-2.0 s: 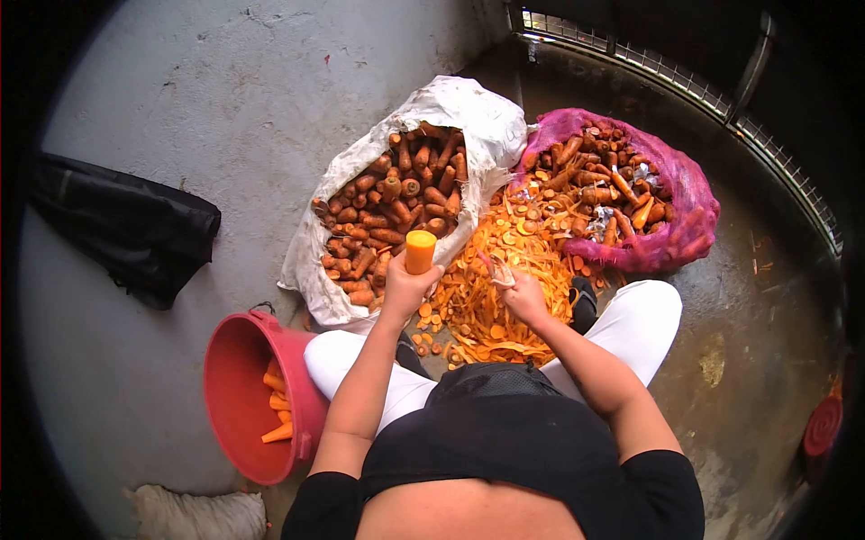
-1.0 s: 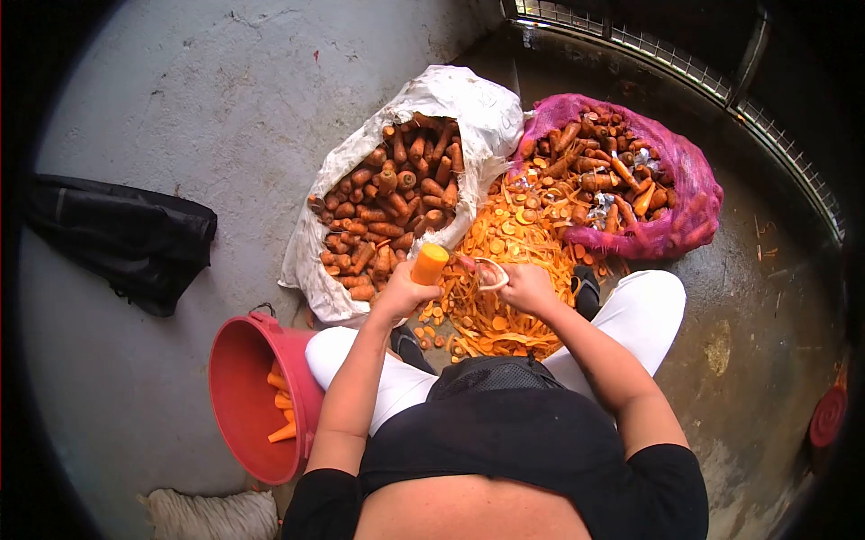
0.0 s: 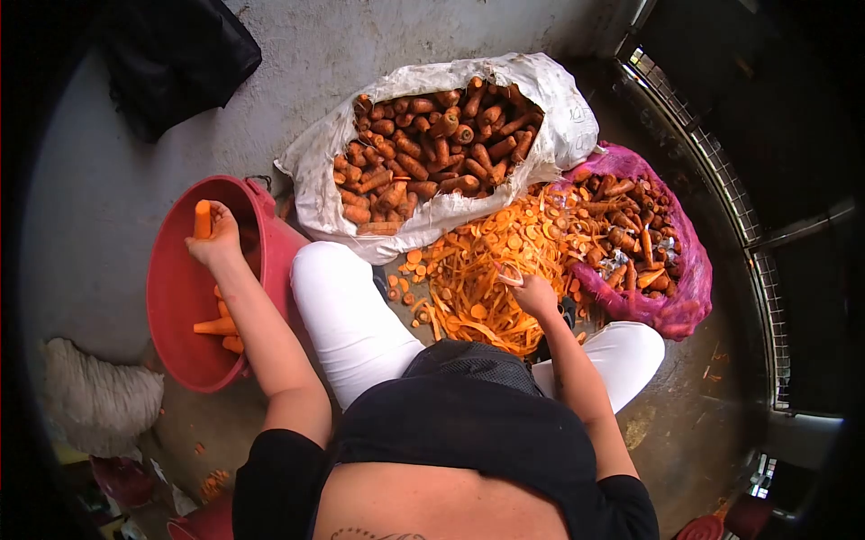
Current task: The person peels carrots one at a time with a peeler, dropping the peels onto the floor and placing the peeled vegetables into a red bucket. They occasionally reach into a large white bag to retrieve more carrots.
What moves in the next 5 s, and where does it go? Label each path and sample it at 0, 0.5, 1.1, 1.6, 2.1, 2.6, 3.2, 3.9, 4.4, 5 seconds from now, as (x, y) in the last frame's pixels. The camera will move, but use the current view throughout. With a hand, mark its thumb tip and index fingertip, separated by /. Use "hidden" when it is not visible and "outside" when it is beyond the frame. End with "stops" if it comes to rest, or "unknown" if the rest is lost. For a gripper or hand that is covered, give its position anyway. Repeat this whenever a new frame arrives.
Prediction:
large thick carrot: (459, 184) (459, 184) (459, 184) (449, 182) (456, 185) (465, 154) (462, 159) (460, 160) (460, 162) (461, 179)
red-handled knife: (508, 271) (490, 257) (452, 182) (455, 178) (471, 174) (507, 154) (499, 163) (491, 164) (491, 168) (495, 174)
white Y-shaped peeler: (511, 278) (496, 264) (458, 189) (453, 180) (479, 174) (514, 172) (513, 180) (508, 183) (506, 184) (511, 191)
left hand: (184, 242)/(195, 211) (343, 125)/(347, 125) (384, 135)/(389, 135) (379, 133)/(385, 134) (387, 136)/(393, 145) (471, 154)/(472, 150) (465, 161)/(459, 141) (463, 164)/(455, 143) (458, 167)/(451, 146) (463, 184)/(458, 163)
right hand: (510, 285)/(520, 291) (491, 270)/(505, 277) (464, 193)/(471, 188) (459, 185)/(468, 177) (469, 179)/(468, 188) (500, 169)/(498, 177) (500, 175)/(500, 183) (497, 178)/(501, 184) (495, 182)/(499, 188) (499, 185)/(503, 197)

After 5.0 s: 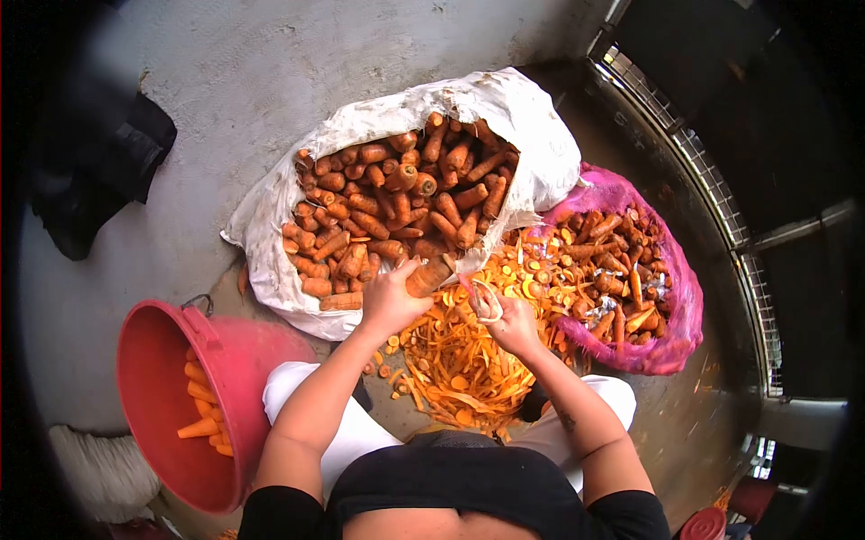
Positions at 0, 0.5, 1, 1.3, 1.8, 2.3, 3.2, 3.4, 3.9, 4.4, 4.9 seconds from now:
large thick carrot: (424, 279) (440, 307) (446, 312) (452, 303) (450, 304) (445, 310) (416, 318) (420, 321) (421, 294) (422, 292) (427, 290)
red-handled knife: (466, 282) (477, 313) (509, 307) (492, 319) (485, 315) (489, 312) (477, 299) (508, 292) (486, 291) (454, 302) (455, 300)
white Y-shaped peeler: (487, 304) (501, 330) (529, 330) (520, 344) (512, 339) (505, 324) (495, 314) (515, 326) (501, 308) (475, 322) (475, 321)
left hand: (427, 299)/(419, 267) (442, 334)/(449, 312) (444, 342)/(451, 326) (453, 330)/(460, 310) (450, 330)/(458, 308) (449, 338)/(455, 321) (428, 331)/(431, 315) (435, 326)/(436, 313) (425, 312)/(414, 290) stops
right hand: (472, 304)/(477, 306) (489, 331)/(494, 327) (516, 330)/(517, 318) (507, 340)/(504, 324) (501, 337)/(499, 321) (502, 327)/(512, 333) (490, 317)/(500, 316) (513, 291)/(500, 315) (489, 310)/(489, 314) (466, 326)/(470, 324) (465, 321)/(469, 319)

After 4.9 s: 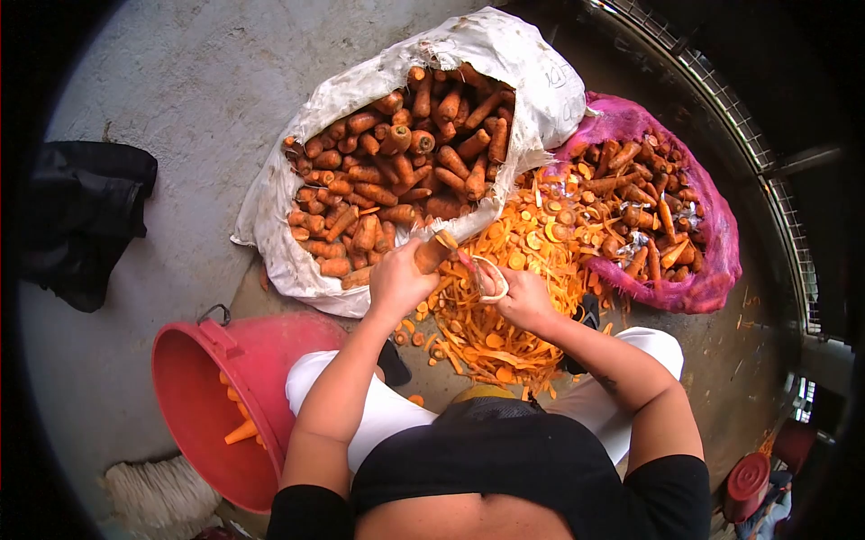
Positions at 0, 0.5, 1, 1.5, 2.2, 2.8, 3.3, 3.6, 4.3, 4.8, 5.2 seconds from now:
large thick carrot: (431, 254) (433, 258) (441, 275) (428, 265) (456, 279) (467, 291) (468, 298) (471, 316) (471, 324) (473, 334) (456, 306)
red-handled knife: (465, 259) (468, 258) (501, 284) (521, 276) (562, 316) stops
white Y-shaped peeler: (489, 279) (490, 273) (514, 291) (528, 284) (510, 253) (493, 301) (485, 318) (482, 332) (484, 333) (535, 260) (497, 303)
left hand: (433, 272)/(420, 250) (437, 277)/(425, 254) (448, 304)/(453, 291) (431, 234)/(446, 253) (456, 245)/(470, 256) (465, 262)/(487, 268) (468, 270)/(487, 277) (471, 283)/(491, 291) (472, 286)/(494, 299) (471, 307)/(494, 321) (448, 281)/(471, 286)
right hand: (477, 281)/(484, 277) (480, 283)/(496, 286) (513, 296)/(525, 300) (529, 289)/(544, 286) (523, 232)/(519, 253) (498, 264)/(517, 280) (491, 281)/(512, 296) (485, 289)/(507, 304) (487, 287)/(504, 299) (532, 236)/(544, 250) (505, 262)/(518, 277)

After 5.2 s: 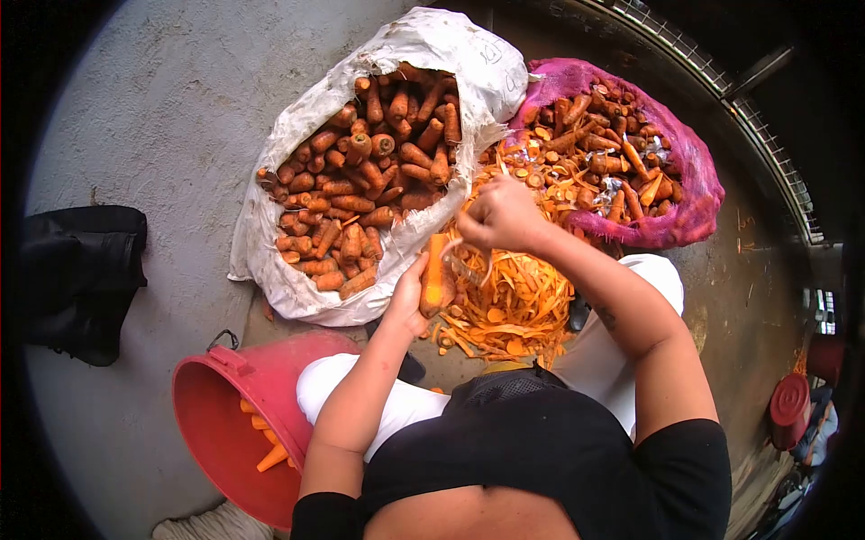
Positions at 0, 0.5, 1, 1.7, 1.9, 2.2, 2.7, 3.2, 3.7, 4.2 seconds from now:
large thick carrot: (437, 275) (444, 290) (455, 293) (443, 287) (453, 284) (453, 287) (443, 276) (456, 286) (443, 273) (449, 281)
white Y-shaped peeler: (468, 256) (459, 286) (498, 209) (457, 282) (471, 249) (497, 202) (457, 282) (479, 237) (476, 221) (465, 265)
left hand: (423, 253)/(447, 254) (440, 252)/(465, 258) (442, 265)/(472, 277) (441, 246)/(467, 257) (443, 252)/(468, 259) (441, 261)/(471, 270) (437, 247)/(462, 256) (445, 257)/(471, 270) (430, 249)/(455, 254) (441, 249)/(466, 258)
right hand: (463, 216)/(482, 229) (452, 244)/(473, 252) (498, 177)/(512, 197) (452, 242)/(475, 251) (474, 210)/(491, 224) (504, 174)/(515, 190) (451, 243)/(474, 252) (479, 197)/(495, 208) (481, 185)/(491, 204) (464, 222)/(482, 235)

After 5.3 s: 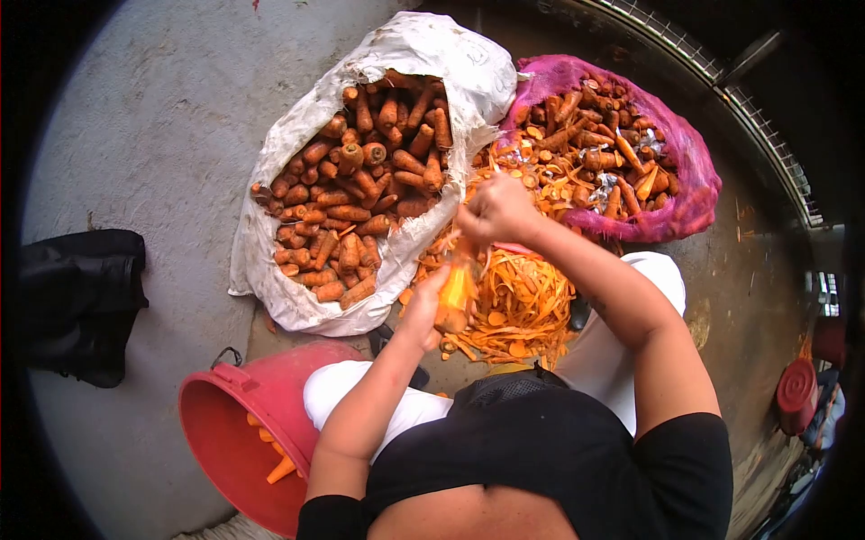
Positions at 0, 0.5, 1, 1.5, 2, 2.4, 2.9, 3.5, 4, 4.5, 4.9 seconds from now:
large thick carrot: (457, 288) (434, 274) (444, 277) (433, 269) (439, 267) (444, 275) (435, 266) (438, 272) (439, 278) (433, 272) (436, 268)
white Y-shaped peeler: (469, 247) (458, 253) (458, 274) (459, 231) (454, 280) (484, 178) (450, 279) (466, 208) (450, 288) (453, 246) (449, 282)
left hand: (444, 265)/(468, 271) (418, 254)/(445, 251) (430, 253)/(455, 254) (414, 247)/(445, 249) (425, 246)/(449, 244) (427, 255)/(457, 259) (421, 243)/(445, 239) (422, 252)/(449, 252) (427, 248)/(450, 247) (415, 254)/(441, 254) (425, 246)/(446, 245)
right hand: (460, 211)/(480, 223) (454, 216)/(471, 230) (452, 233)/(475, 241) (458, 191)/(472, 211) (445, 237)/(468, 246) (493, 149)/(504, 168) (440, 239)/(464, 247) (471, 170)/(481, 190) (439, 241)/(465, 249) (452, 201)/(469, 218) (438, 244)/(458, 248)

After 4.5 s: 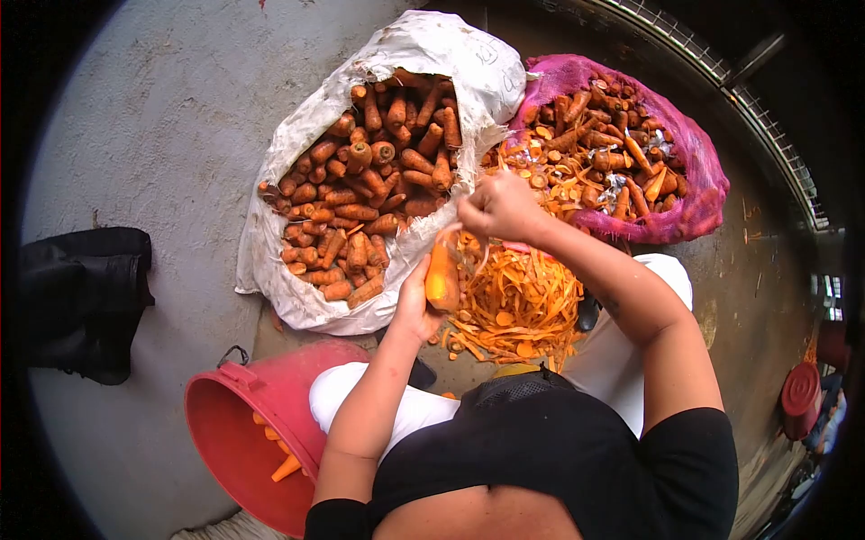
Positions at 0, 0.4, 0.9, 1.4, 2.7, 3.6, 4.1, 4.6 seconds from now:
white Y-shaped peeler: (464, 247) (459, 284) (495, 175) (457, 286) (498, 173) (486, 210) (451, 284) (514, 175)
left hand: (425, 255)/(451, 255) (435, 247)/(456, 246) (432, 248)/(464, 247) (434, 248)/(457, 249) (443, 252)/(478, 254) (442, 252)/(470, 256) (428, 249)/(455, 252) (444, 251)/(474, 256)
right hand: (462, 202)/(480, 219) (449, 245)/(469, 249) (509, 147)/(520, 166) (449, 244)/(475, 253) (503, 142)/(519, 161) (482, 168)/(501, 188) (444, 243)/(470, 252) (522, 150)/(534, 169)

